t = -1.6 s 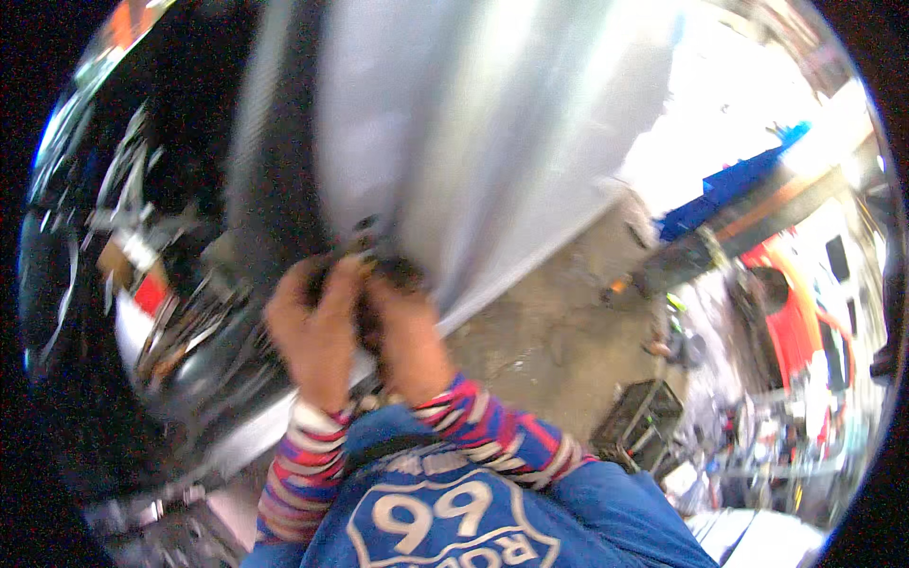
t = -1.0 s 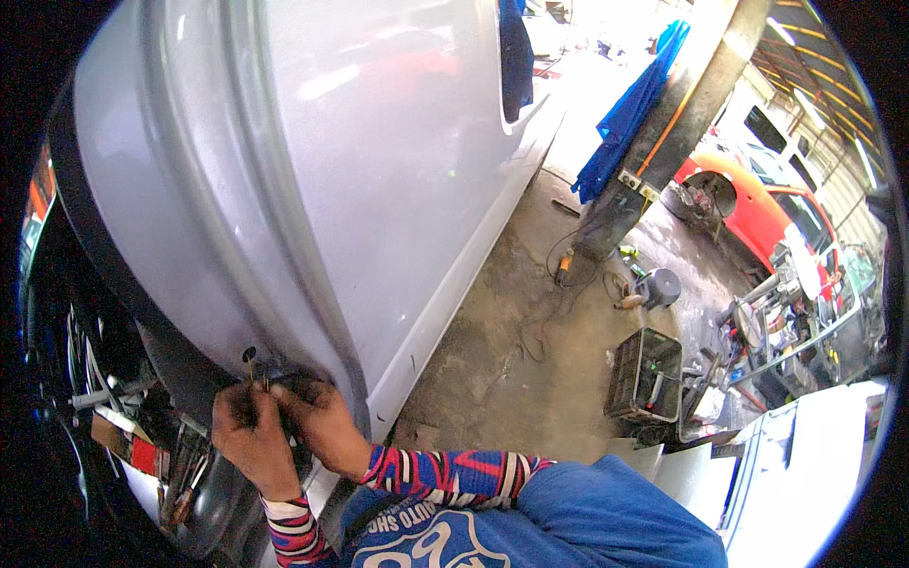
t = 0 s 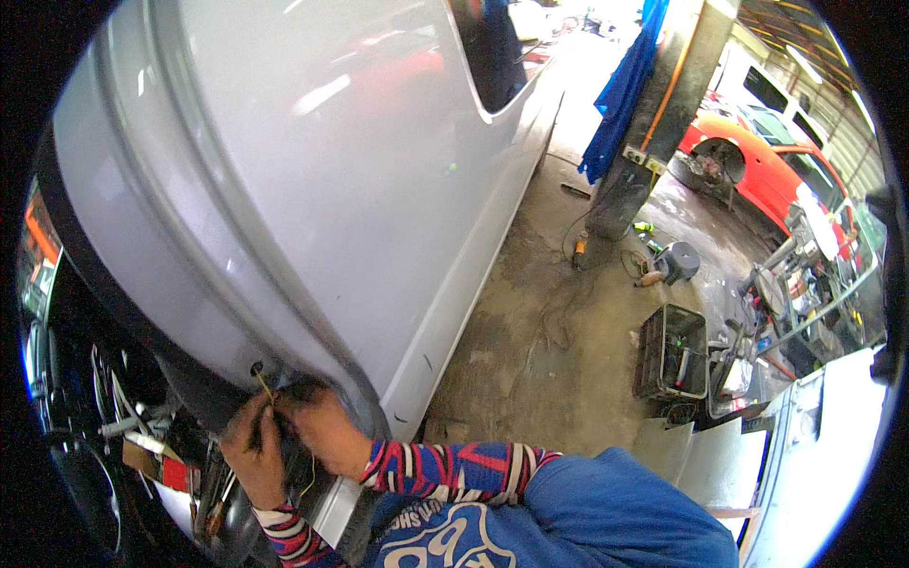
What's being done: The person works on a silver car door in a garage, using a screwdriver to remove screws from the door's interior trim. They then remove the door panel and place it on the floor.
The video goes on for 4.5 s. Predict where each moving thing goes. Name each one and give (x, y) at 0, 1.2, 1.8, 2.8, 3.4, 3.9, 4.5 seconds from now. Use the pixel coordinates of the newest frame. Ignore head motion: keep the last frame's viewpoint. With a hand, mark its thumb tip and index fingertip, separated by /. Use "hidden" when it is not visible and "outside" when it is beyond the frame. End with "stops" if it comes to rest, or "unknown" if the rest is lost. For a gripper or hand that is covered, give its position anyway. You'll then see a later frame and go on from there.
thin yellow wire: (268, 398) (272, 392) (269, 388) (280, 375) (294, 369) (289, 382) (291, 389)
left hand: (265, 411)/(262, 395) (262, 408)/(249, 402) (256, 408)/(245, 401) (266, 419)/(258, 415) (269, 416)/(263, 402) (279, 415)/(274, 401) (284, 419)/(280, 406)
right hand: (270, 399)/(275, 403) (282, 394)/(283, 394) (288, 390)/(286, 389) (289, 369)/(287, 383) (307, 374)/(300, 385) (295, 389)/(297, 383) (303, 381)/(289, 382)

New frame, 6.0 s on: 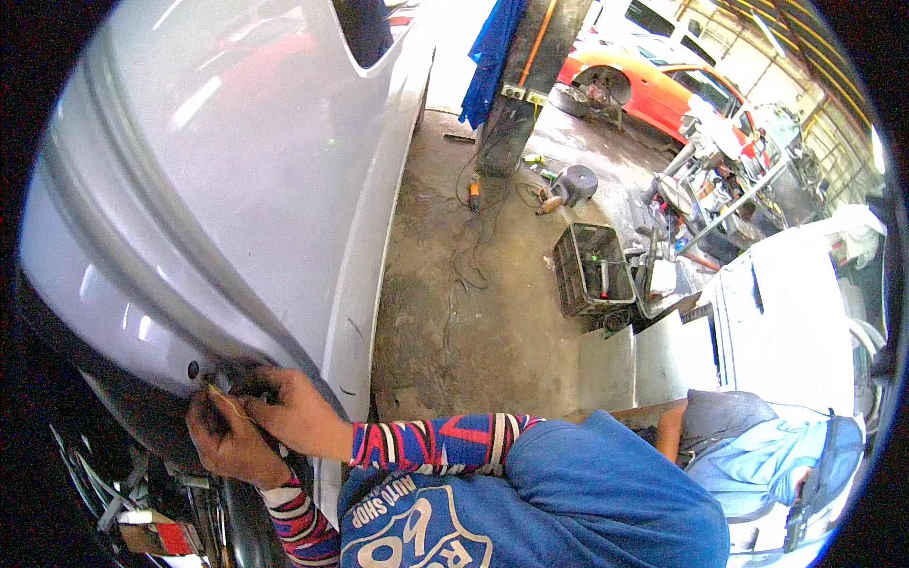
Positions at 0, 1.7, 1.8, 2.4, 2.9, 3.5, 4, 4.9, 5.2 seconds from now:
thin yellow wire: (224, 398) (221, 394) (221, 393) (220, 371) (226, 371) (234, 382) (206, 392) (217, 417) (212, 414)
left hand: (208, 387)/(201, 391) (230, 427)/(222, 417) (233, 425)/(224, 413) (235, 383)/(230, 384) (230, 381)/(228, 381) (224, 397)/(234, 378) (179, 389)/(194, 372) (223, 435)/(226, 429) (214, 426)/(221, 426)
right hand: (243, 399)/(239, 391) (236, 385)/(233, 390) (238, 383)/(232, 388) (239, 395)/(232, 370) (241, 391)/(231, 383) (251, 377)/(246, 382) (240, 383)/(229, 364) (223, 401)/(202, 382) (220, 374)/(208, 361)

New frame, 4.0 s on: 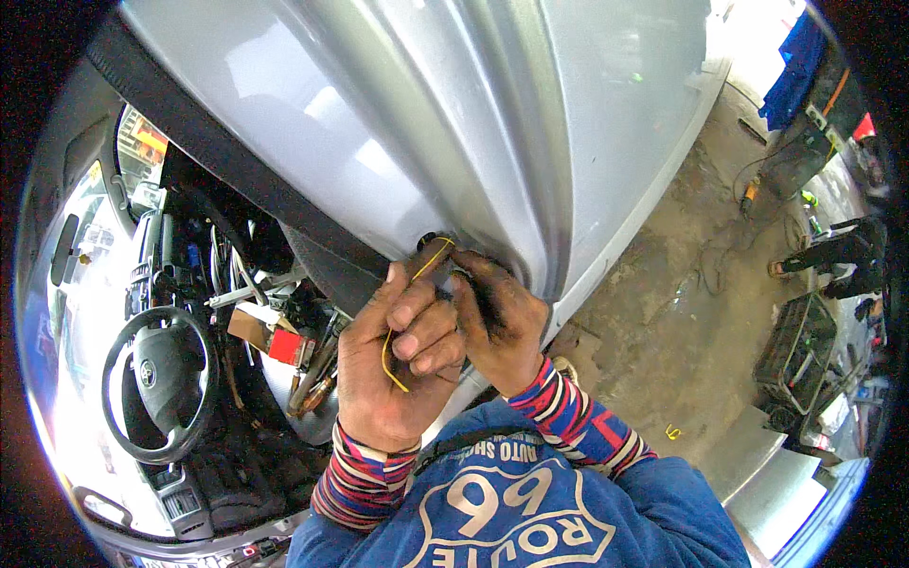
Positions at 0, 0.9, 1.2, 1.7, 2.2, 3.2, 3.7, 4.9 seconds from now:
thin yellow wire: (418, 275) (415, 305) (410, 298) (428, 288) (451, 279) (450, 273) (468, 264) (467, 261)
left hand: (386, 263)/(417, 255) (408, 321)/(416, 315) (403, 305)/(411, 307) (414, 308)/(422, 306) (425, 313)/(431, 304) (431, 309)/(432, 298) (453, 282)/(450, 278) (453, 284)/(463, 274)
right hand: (464, 280)/(462, 256) (435, 298)/(421, 268) (449, 272)/(442, 250) (462, 239)/(471, 228) (456, 270)/(467, 257) (457, 273)/(468, 268) (471, 283)/(466, 280) (477, 289)/(473, 279)

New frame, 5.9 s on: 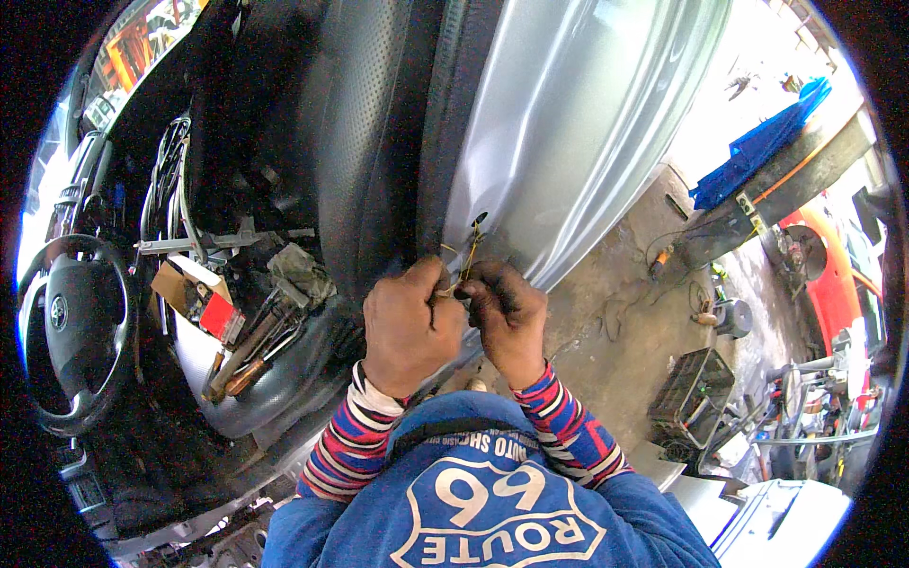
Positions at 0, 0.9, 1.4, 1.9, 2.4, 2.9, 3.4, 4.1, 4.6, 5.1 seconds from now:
thin yellow wire: (467, 261) (446, 246) (463, 269) (463, 259) (473, 247) (476, 255) (479, 247) (476, 246) (480, 268) (477, 262)
left hand: (444, 292)/(440, 288) (409, 254)/(416, 262) (420, 302)/(417, 292) (432, 293)/(428, 283) (460, 282)/(460, 269) (465, 260)/(461, 250) (466, 260)/(456, 259) (466, 259)/(454, 259) (449, 269)/(457, 255) (455, 266)/(455, 254)
right hand: (471, 284)/(466, 277) (488, 259)/(494, 252) (468, 269)/(467, 260) (460, 270)/(461, 259) (461, 277)/(465, 251) (465, 278)/(474, 263) (463, 286)/(473, 261) (469, 286)/(477, 258) (470, 272)/(476, 259) (461, 271)/(466, 259)

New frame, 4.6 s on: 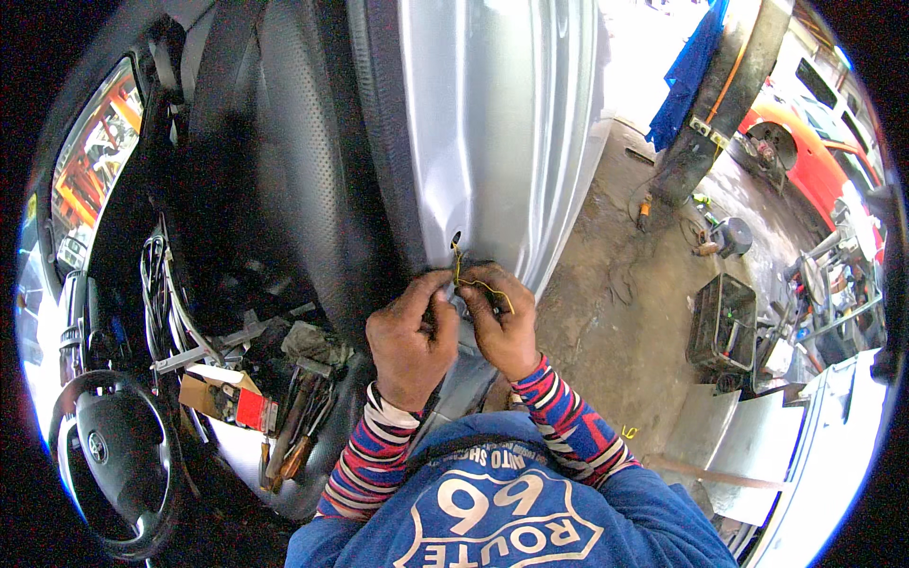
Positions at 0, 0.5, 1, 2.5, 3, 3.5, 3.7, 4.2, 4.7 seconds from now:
thin yellow wire: (470, 281) (466, 277) (451, 257) (484, 263) (466, 276) (457, 270) stops
screwdriver with black and orange handle: (266, 449) (266, 449) (266, 449) (262, 470) (274, 447) (277, 490) (289, 481) (551, 352) (556, 306)
left hand: (444, 293)/(447, 278) (449, 288)/(445, 278) (437, 273)/(432, 258) (274, 448)/(262, 439) (273, 470)/(265, 461) (289, 506)/(288, 508) (321, 494)/(296, 480) (512, 317)/(523, 315) (492, 271)/(510, 281)
right hand: (465, 290)/(466, 276) (458, 292)/(457, 279) (459, 277)/(462, 267) (496, 238)/(503, 219) (474, 255)/(479, 246) (500, 334)/(521, 294) (473, 415)/(464, 365) (580, 393)/(575, 353) (599, 357)/(597, 318)

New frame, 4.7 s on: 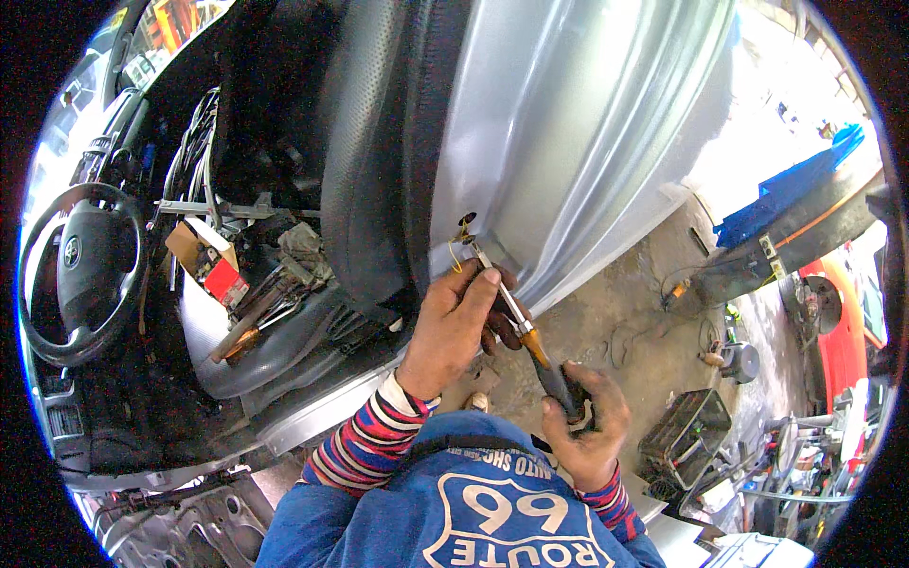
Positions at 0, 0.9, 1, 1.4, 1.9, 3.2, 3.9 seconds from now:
screwdriver with black and orange handle: (530, 337) (525, 324) (524, 324) (516, 357) (394, 369) (271, 305) (242, 305)
left hand: (493, 269)/(507, 287) (497, 258)/(504, 277) (497, 256)/(504, 278) (521, 294)/(520, 306) (370, 372)/(371, 366) (242, 311)/(243, 309) (199, 370)/(207, 371)
right hand: (550, 406)/(569, 369) (593, 362)/(554, 372) (600, 354)/(545, 373) (545, 411)/(556, 374) (455, 392)/(445, 363) (321, 303)/(308, 283) (283, 300)/(267, 283)

